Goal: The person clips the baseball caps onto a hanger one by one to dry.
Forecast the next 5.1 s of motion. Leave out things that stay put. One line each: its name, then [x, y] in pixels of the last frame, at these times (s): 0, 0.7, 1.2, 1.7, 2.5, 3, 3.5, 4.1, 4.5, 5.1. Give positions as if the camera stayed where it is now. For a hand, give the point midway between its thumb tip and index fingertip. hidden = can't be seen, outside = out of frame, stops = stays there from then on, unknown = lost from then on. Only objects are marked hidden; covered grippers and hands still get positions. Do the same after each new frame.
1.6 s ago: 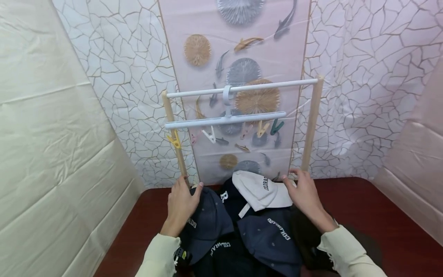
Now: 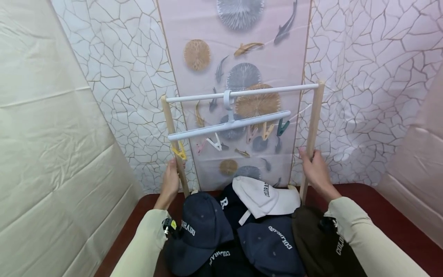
wooden rack with white rail: [244, 92] [243, 93] [242, 92] [244, 93] [245, 94] [244, 94] [245, 96] [249, 98] stops
left hand: [182, 158] [185, 161] [185, 161] [188, 168] [188, 172] [185, 175] [184, 178] [185, 183] [186, 187] [188, 188]
right hand: [309, 149] [310, 153] [308, 153] [307, 161] [311, 165] [313, 167] [315, 169] [319, 173] [320, 176] [324, 175]

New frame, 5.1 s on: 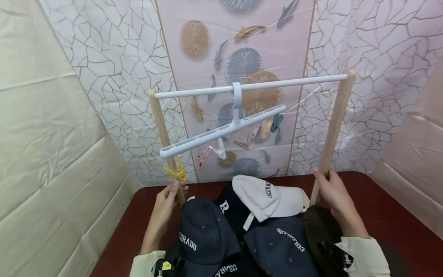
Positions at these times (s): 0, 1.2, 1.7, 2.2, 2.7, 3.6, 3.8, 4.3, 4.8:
navy Colorado baseball cap: [205, 234] [205, 234] [205, 234] [216, 235] [213, 236] [212, 239] stops
left hand: [187, 181] [183, 182] [208, 191] [215, 200] [213, 200] [210, 204] [209, 204] [208, 195] [207, 188]
right hand: [325, 166] [304, 168] [286, 174] [277, 180] [274, 183] [272, 183] [271, 183] [268, 183] [259, 182]

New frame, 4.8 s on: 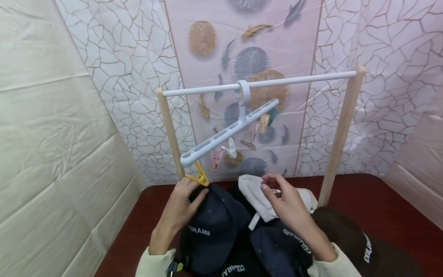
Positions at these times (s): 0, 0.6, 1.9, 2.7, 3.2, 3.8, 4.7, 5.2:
navy Colorado baseball cap: [215, 225] [215, 223] [221, 219] [225, 222] [225, 221] [231, 216] [233, 205] [234, 203]
left hand: [212, 186] [216, 185] [217, 183] [221, 187] [220, 186] [225, 186] [226, 175] [223, 170]
right hand: [264, 181] [249, 163] [229, 146] [232, 149] stops

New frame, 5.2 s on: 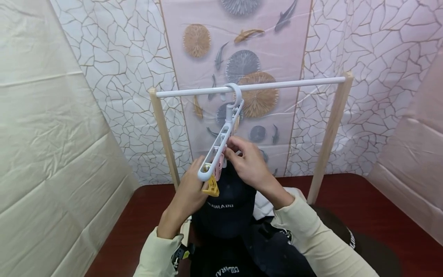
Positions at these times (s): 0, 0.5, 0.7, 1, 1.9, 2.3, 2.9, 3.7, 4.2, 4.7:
navy Colorado baseball cap: [226, 200] [227, 201] [228, 201] [226, 201] [226, 200] [228, 200] [229, 200] [233, 199] [235, 199] [236, 197]
left hand: [216, 169] [221, 162] [220, 163] [216, 162] [218, 163] [215, 167] [217, 162] [228, 164] stops
right hand: [225, 149] [226, 150] [225, 151] [225, 153] [226, 159] [227, 158] [230, 159] [236, 162] [240, 163] [243, 164]

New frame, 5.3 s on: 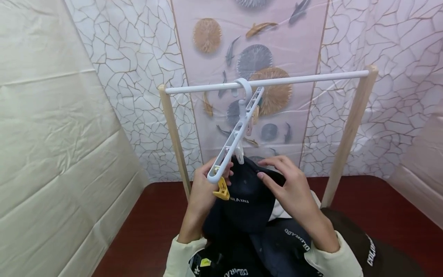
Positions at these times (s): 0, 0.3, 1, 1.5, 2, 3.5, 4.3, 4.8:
navy Colorado baseball cap: [248, 196] [249, 199] [250, 186] stops
navy Colorado baseball cap: [282, 247] [282, 247] [282, 247] [282, 247] [288, 258] [282, 251] [290, 245] [281, 239]
right hand: [263, 169] [265, 177] [253, 239] [266, 262] [263, 263] [283, 267] [271, 234] [274, 216]

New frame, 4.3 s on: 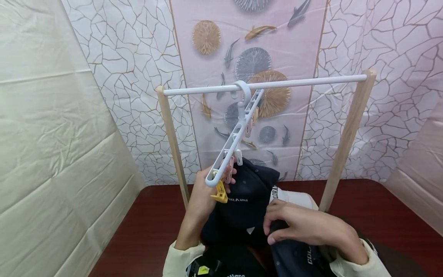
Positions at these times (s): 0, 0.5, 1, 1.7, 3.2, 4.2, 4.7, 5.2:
navy Colorado baseball cap: [294, 254] [285, 248] [277, 237] [267, 232] [256, 236] [244, 221] stops
right hand: [270, 238] [273, 220] [272, 205] [271, 194] [251, 207] [241, 194] [239, 190] [240, 186]

